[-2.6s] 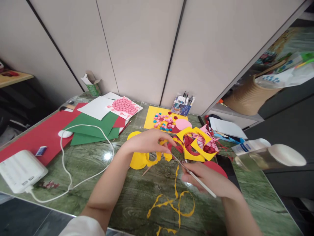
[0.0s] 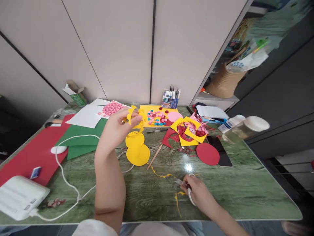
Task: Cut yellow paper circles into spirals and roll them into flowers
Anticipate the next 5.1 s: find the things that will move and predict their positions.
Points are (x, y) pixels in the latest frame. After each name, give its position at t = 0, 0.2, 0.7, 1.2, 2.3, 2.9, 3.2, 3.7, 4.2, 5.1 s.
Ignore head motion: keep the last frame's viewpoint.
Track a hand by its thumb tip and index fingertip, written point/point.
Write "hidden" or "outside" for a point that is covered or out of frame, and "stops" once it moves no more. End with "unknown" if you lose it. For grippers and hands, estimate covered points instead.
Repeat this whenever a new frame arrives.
white-handled scissors: (186, 187) (193, 173) (204, 176) hidden (201, 165) stops
yellow scalloped paper spiral: (135, 120) (132, 118) (128, 118) (139, 123) (173, 169) (173, 160) (172, 157) (167, 157) (167, 166) (170, 171)
thin yellow paper offcut strip: (174, 184) (174, 174) (174, 178) hidden (201, 120) stops
left hand: (141, 117)/(140, 123) (136, 117)/(137, 120) (133, 114)/(133, 118) (147, 118)/(145, 122) (168, 161)/(172, 161) (164, 164)/(161, 158) (169, 169)/(168, 163) (164, 165)/(165, 168) (166, 169)/(165, 172) (164, 173)/(167, 168)
right hand: (187, 186)/(185, 188) (191, 176)/(191, 177) (204, 173)/(203, 176) unknown

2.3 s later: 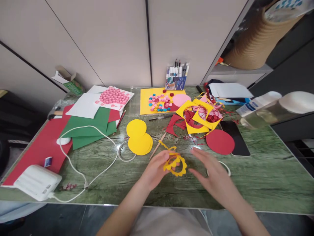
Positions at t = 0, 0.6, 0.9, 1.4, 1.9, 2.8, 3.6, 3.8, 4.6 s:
yellow scalloped paper spiral: (175, 164) (176, 152) (176, 149) (169, 149) (169, 158) (172, 165) (170, 169) (168, 158) (178, 156)
left hand: (170, 155)/(175, 154) (165, 158)/(162, 150) (171, 163)/(171, 155) (166, 158)/(167, 161) (168, 161)/(167, 165) (165, 168)/(169, 161) (163, 158)/(165, 164) (160, 154)/(164, 157) (199, 187)/(199, 183)
right hand: (195, 168)/(191, 152) (182, 150)/(182, 152) (180, 152)/(182, 142) (177, 161)/(186, 144) (177, 161)/(176, 163) (177, 160)/(180, 164) (175, 165)/(178, 169) (176, 166)/(174, 168) (176, 153)/(177, 159)

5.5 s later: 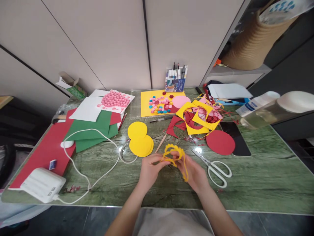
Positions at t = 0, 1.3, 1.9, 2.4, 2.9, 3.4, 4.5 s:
yellow scalloped paper spiral: (175, 159) (168, 157) (169, 160) (171, 162) (170, 162) (168, 156) (171, 160)
left hand: (170, 162)/(171, 162) (166, 156)/(165, 155) (168, 158)/(165, 152) (170, 162)/(169, 157) (170, 163)/(168, 157) (166, 155)/(165, 151) (169, 161)/(166, 152)
right hand: (184, 156)/(173, 156) (171, 164)/(172, 156) (173, 159)/(173, 152) (174, 159)/(172, 153) (173, 160)/(172, 159) (175, 159)/(173, 153) (174, 154)/(172, 155)

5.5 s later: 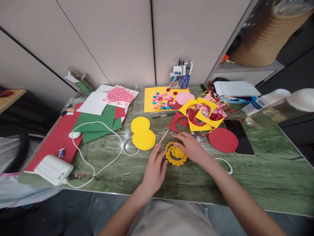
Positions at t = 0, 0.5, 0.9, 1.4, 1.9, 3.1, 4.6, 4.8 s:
thin white tape roll: (132, 146) (132, 146) (132, 146) (132, 146) (132, 146) (132, 146) (165, 176) (164, 177)
left hand: (168, 162)/(170, 150) (178, 176)/(178, 161) (167, 147)/(169, 141) (173, 143)/(172, 143) (181, 170)/(178, 153) (173, 176)/(174, 157) (171, 202)/(172, 203) (174, 202)/(174, 202)

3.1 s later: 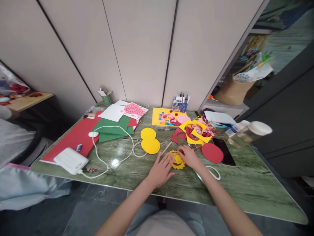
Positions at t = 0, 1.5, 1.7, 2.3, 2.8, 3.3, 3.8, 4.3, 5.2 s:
thin white tape roll: (140, 149) (168, 173) (168, 173) (167, 172) (165, 171) (167, 171) (138, 150) stops
small white piece of tape: hidden hidden hidden hidden hidden hidden (195, 166) (181, 173) (183, 164)
left hand: (175, 174)/(176, 159) (176, 184)/(176, 186) (178, 184)/(177, 185) (177, 181)/(178, 180) (177, 181)/(178, 178) (179, 186)/(183, 184) (153, 156)/(152, 152) (181, 173)/(181, 179) (181, 162)/(184, 166)
right hand: (178, 151)/(177, 147) (185, 186)/(180, 180) (184, 185)/(180, 182) (186, 183)/(179, 175) (182, 180)/(180, 180) (184, 179)/(183, 180) (202, 172)/(196, 167) (186, 181)/(181, 174) (187, 165)/(185, 165)

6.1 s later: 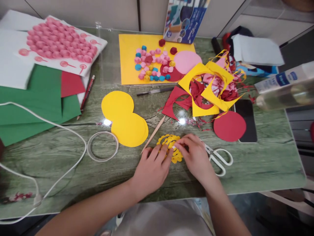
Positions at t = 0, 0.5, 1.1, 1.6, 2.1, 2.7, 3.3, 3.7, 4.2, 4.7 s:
left hand: (169, 163)/(173, 150) (169, 165)/(172, 151) (168, 164)/(171, 152) (169, 164)/(171, 152) (169, 164)/(171, 152) (170, 163)/(173, 150) (170, 163)/(173, 150) (170, 163)/(173, 150) (171, 163)/(173, 150) (172, 172)/(177, 158)
right hand: (176, 143)/(176, 147) (175, 142)/(175, 146) (174, 144)/(175, 148) (174, 146)/(175, 147) (174, 146)/(176, 147) (178, 148)/(175, 147) (183, 156)/(174, 147) (187, 158)/(180, 145) stops

